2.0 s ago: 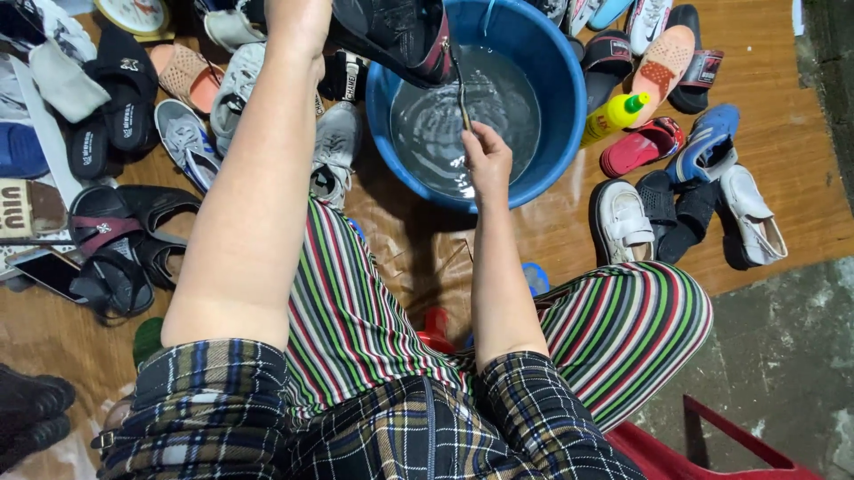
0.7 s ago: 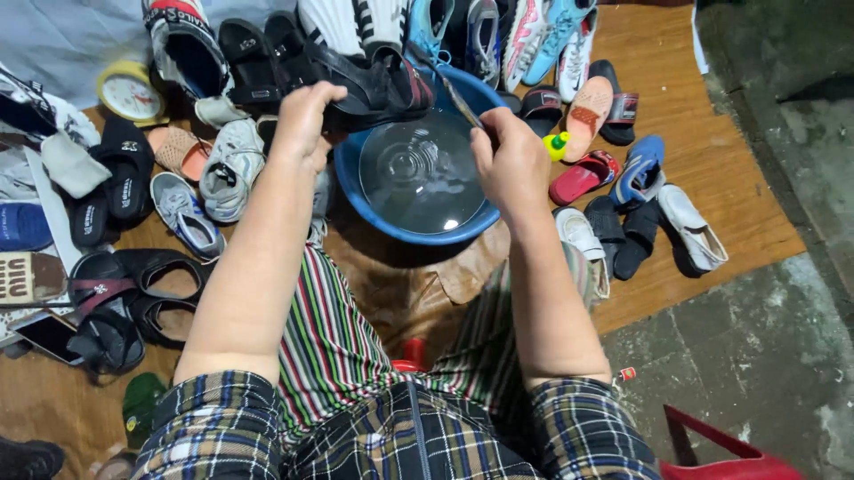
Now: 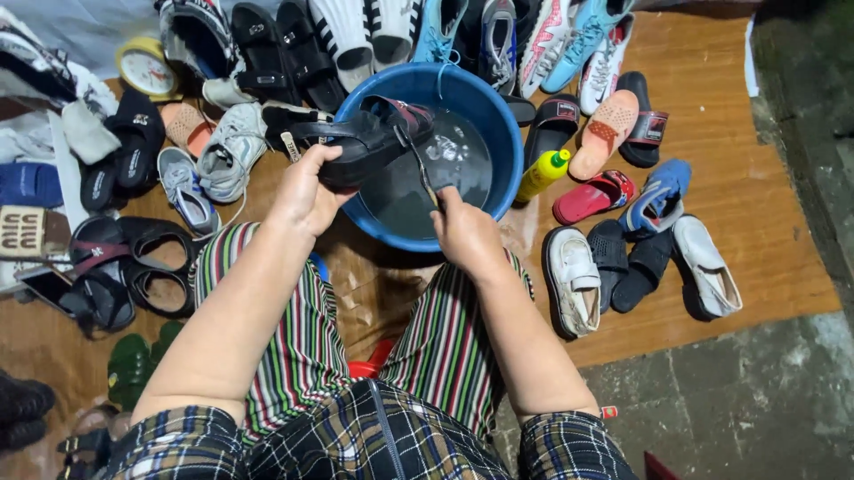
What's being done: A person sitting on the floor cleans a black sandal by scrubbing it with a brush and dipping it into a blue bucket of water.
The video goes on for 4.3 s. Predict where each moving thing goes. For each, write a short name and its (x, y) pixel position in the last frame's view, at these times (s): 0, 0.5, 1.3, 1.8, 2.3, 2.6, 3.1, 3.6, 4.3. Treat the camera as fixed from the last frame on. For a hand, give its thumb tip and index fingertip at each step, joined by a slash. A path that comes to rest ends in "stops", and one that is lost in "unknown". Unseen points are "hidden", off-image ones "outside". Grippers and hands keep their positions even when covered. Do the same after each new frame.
black sandal with maroon strap: (367, 137) (371, 154) (357, 167) (367, 150) (386, 163) (370, 143) (363, 131) (367, 133) (345, 139)
long-handled scrubbing brush: (423, 173) (414, 186) (409, 176) (396, 193) (404, 200) (397, 208) (401, 208) (397, 199) (396, 172)
left hand: (344, 142)/(342, 143) (354, 153)/(347, 156) (353, 173)/(346, 168) (366, 174)/(353, 159) (381, 180)/(373, 163) (366, 165)/(361, 149) (364, 152)/(360, 143) (370, 151)/(369, 149) (332, 158)/(340, 155)
right hand: (437, 215)/(442, 201) (432, 224)/(439, 210) (435, 218)/(441, 208) (415, 228)/(420, 220) (406, 232)/(412, 235) (402, 245)/(405, 250) (401, 245)/(406, 251) (402, 241)/(410, 248) (400, 214)/(402, 213)

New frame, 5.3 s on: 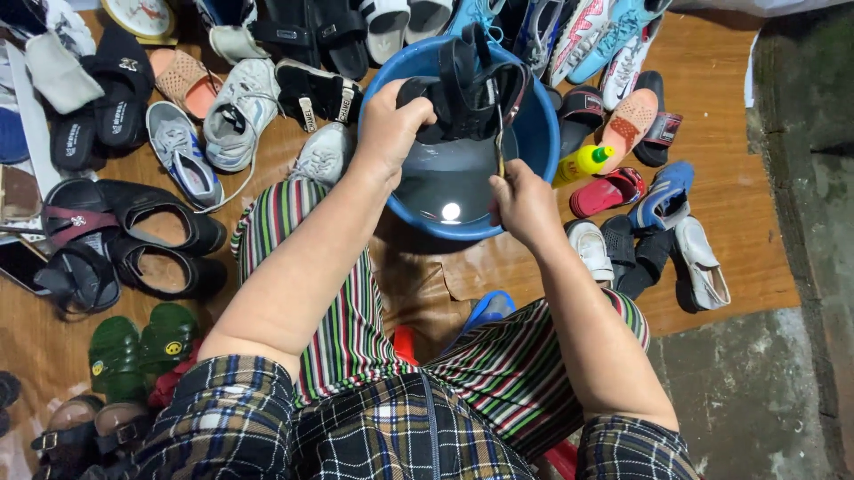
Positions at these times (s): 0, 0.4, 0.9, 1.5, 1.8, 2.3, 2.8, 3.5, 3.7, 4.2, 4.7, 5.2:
black sandal with maroon strap: (464, 93) (469, 104) (469, 121) (472, 122) (470, 118) (461, 86) (457, 84) stops
long-handled scrubbing brush: (499, 140) (517, 137) (508, 146) (530, 135) (521, 133) (528, 136) (531, 137) (468, 140) (513, 114) (522, 111) (512, 111) (483, 130)
left hand: (425, 114)/(432, 94) (436, 124)/(445, 77) (437, 129)/(450, 78) (439, 136)/(455, 80) (434, 130)/(449, 74) (406, 90)/(412, 89) (392, 76)/(397, 72) (404, 90)/(417, 93) stops
right hand: (497, 179)/(497, 182) (519, 174)/(520, 168) (512, 179)/(511, 175) (531, 168)/(533, 169) (526, 167)/(526, 169) (527, 171)/(528, 174) (533, 170)/(537, 169) (469, 184)/(483, 175) (493, 161)/(505, 157) (501, 161)/(513, 157) (497, 163)/(511, 156) (483, 173)/(496, 163)

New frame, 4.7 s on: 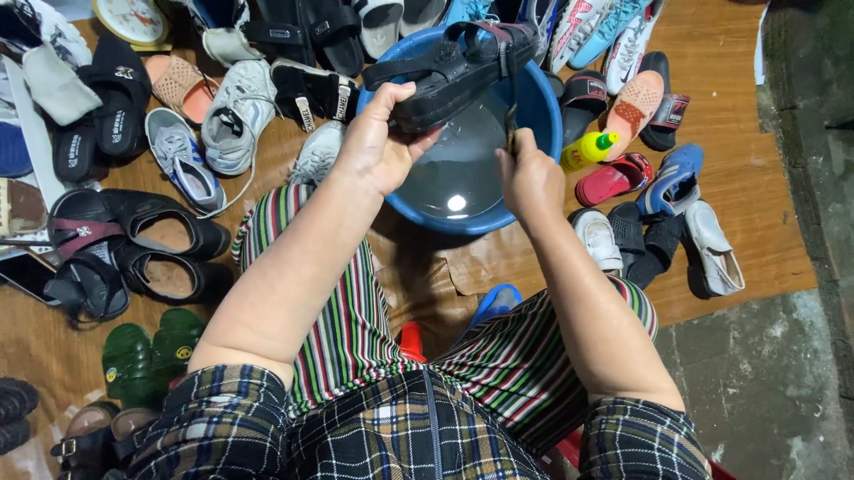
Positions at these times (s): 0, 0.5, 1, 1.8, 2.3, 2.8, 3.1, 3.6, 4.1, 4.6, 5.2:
black sandal with maroon strap: (451, 75) (450, 73) (452, 73) (471, 69) (434, 64) (441, 58) (438, 63) (449, 68) (436, 54) (460, 78) (444, 60)
long-handled scrubbing brush: (512, 101) (483, 122) (494, 114) (577, 88) (555, 96) (462, 131) (453, 145) (454, 147) (454, 141) (465, 147) (472, 140)
left hand: (404, 89)/(418, 91) (402, 88)/(416, 90) (400, 87)/(414, 89) (377, 95)/(385, 91) (373, 98)/(372, 60) (411, 96)/(398, 67) (427, 105)/(408, 69) (432, 106)/(415, 70) (406, 82)/(393, 52) (434, 107)/(423, 72) (418, 99)/(403, 57)
right hand: (500, 156)/(514, 148) (485, 167)/(498, 156) (492, 162)/(505, 151) (552, 134)/(552, 131) (539, 145)/(541, 134) (488, 177)/(486, 158) (471, 187)/(472, 167) (472, 191)/(471, 169) (477, 193)/(477, 173) (474, 184)/(478, 162) (497, 186)/(496, 170)

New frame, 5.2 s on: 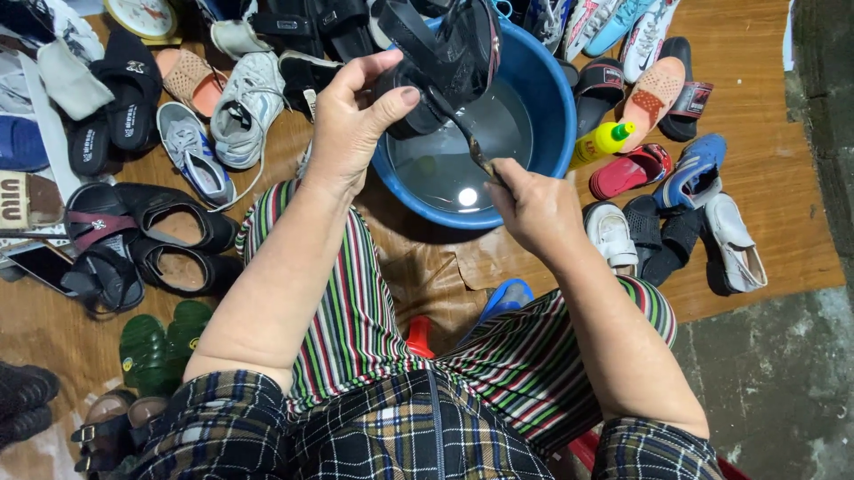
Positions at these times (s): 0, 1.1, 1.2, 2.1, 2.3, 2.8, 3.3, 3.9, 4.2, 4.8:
black sandal with maroon strap: (440, 60) (460, 96) (459, 86) (451, 88) (453, 79) (449, 61) (454, 79) (455, 81) (458, 94) (466, 143)
long-handled scrubbing brush: (471, 141) (463, 154) (473, 146) (487, 134) (464, 155) (474, 144) (478, 142) (490, 134) (496, 120) (495, 97)
left hand: (415, 101)/(399, 58) (392, 93)/(395, 62) (398, 97)/(397, 63) (404, 107)/(395, 60) (388, 98)/(381, 50) (385, 89)/(372, 42) (390, 91)/(381, 59) (392, 88)/(389, 65) (414, 107)/(410, 80) (459, 134)/(457, 112)
right hand: (497, 188)/(495, 172) (475, 183)/(475, 166) (479, 179)/(483, 168) (479, 175)/(481, 174) (470, 189)/(472, 184) (475, 185)/(481, 182) (473, 176)/(472, 177) (485, 173)/(493, 170) (494, 164)/(492, 163) (491, 152)/(485, 150)

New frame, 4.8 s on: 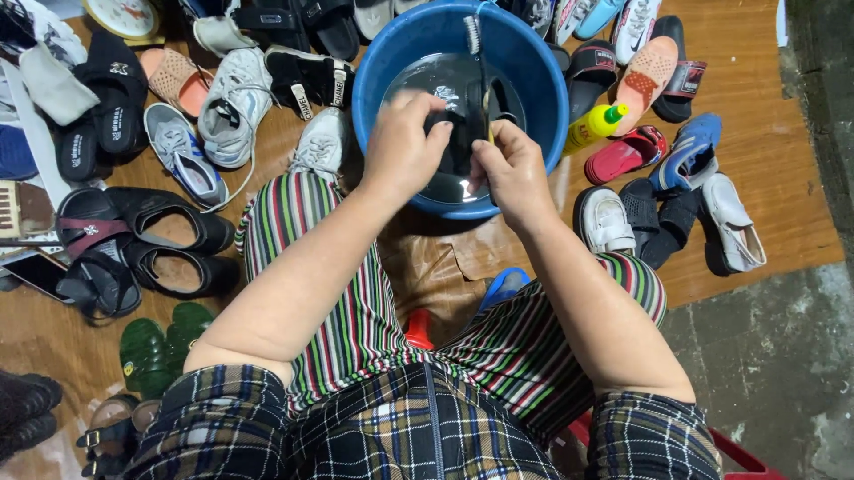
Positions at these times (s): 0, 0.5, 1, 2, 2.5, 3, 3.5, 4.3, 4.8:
black sandal with maroon strap: (454, 133) (457, 131) (459, 117) (456, 151) (483, 133) (456, 76) (472, 92) (493, 121) (481, 66)
long-handled scrubbing brush: (482, 85) (482, 79) (516, 87) (509, 115) (519, 112) (538, 101) (555, 88) (572, 101) (553, 87)
left hand: (446, 124)/(444, 102) (445, 95)/(459, 119) (419, 21)/(484, 45) (430, 38)/(497, 90) (448, 57)/(507, 82) (492, 137)/(461, 133) (477, 142)/(451, 138) (537, 159)/(495, 181) (499, 119)/(500, 100)
right hand: (479, 141)/(473, 140) (472, 136)/(468, 133) (512, 145)/(513, 115) (548, 144)/(544, 126) (548, 145)/(545, 131) (567, 141)/(566, 126) (568, 133)/(571, 116) (531, 119)/(541, 139) (556, 130)/(561, 114)

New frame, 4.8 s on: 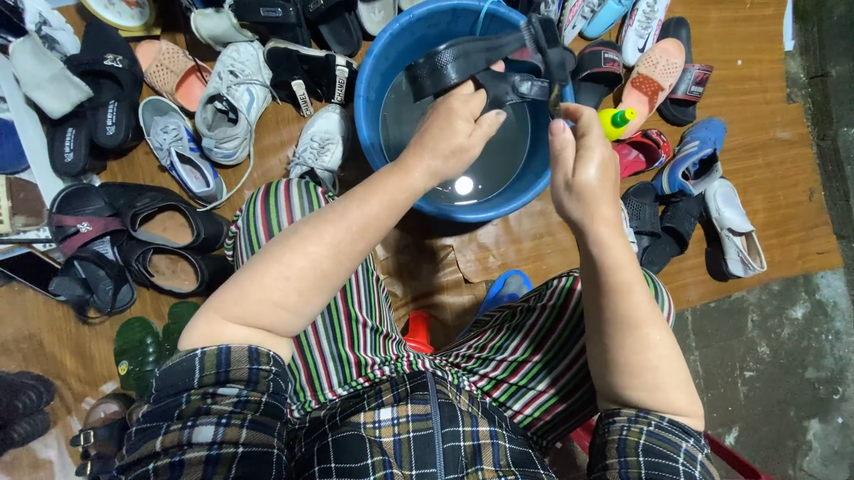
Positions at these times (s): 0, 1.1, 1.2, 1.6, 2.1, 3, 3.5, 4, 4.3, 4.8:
black sandal with maroon strap: (480, 64) (465, 70) (465, 86) (485, 88) (477, 81) (451, 68) (446, 68) (471, 68) (486, 74) (487, 71)
long-handled scrubbing brush: (552, 85) (557, 70) (527, 86) (495, 115) (452, 148) (478, 136) (492, 130) (441, 129) (442, 138) (418, 161)
left hand: (499, 117)/(500, 99) (478, 73)/(494, 84) (471, 63)/(490, 92) (413, 9)/(424, 65) (408, 6)/(422, 60) outside/(418, 32) outside/(418, 22) outside/(430, 43) outside/(439, 59) (457, 12)/(454, 78)
right hand: (555, 128)/(559, 112) (565, 130)/(568, 94) (553, 138)/(553, 98) (515, 157)/(516, 131) (460, 181)/(458, 164) (477, 196)/(474, 195) (500, 153)/(500, 127) (446, 163)/(447, 136) (438, 156)/(451, 132) (420, 154)/(437, 133)

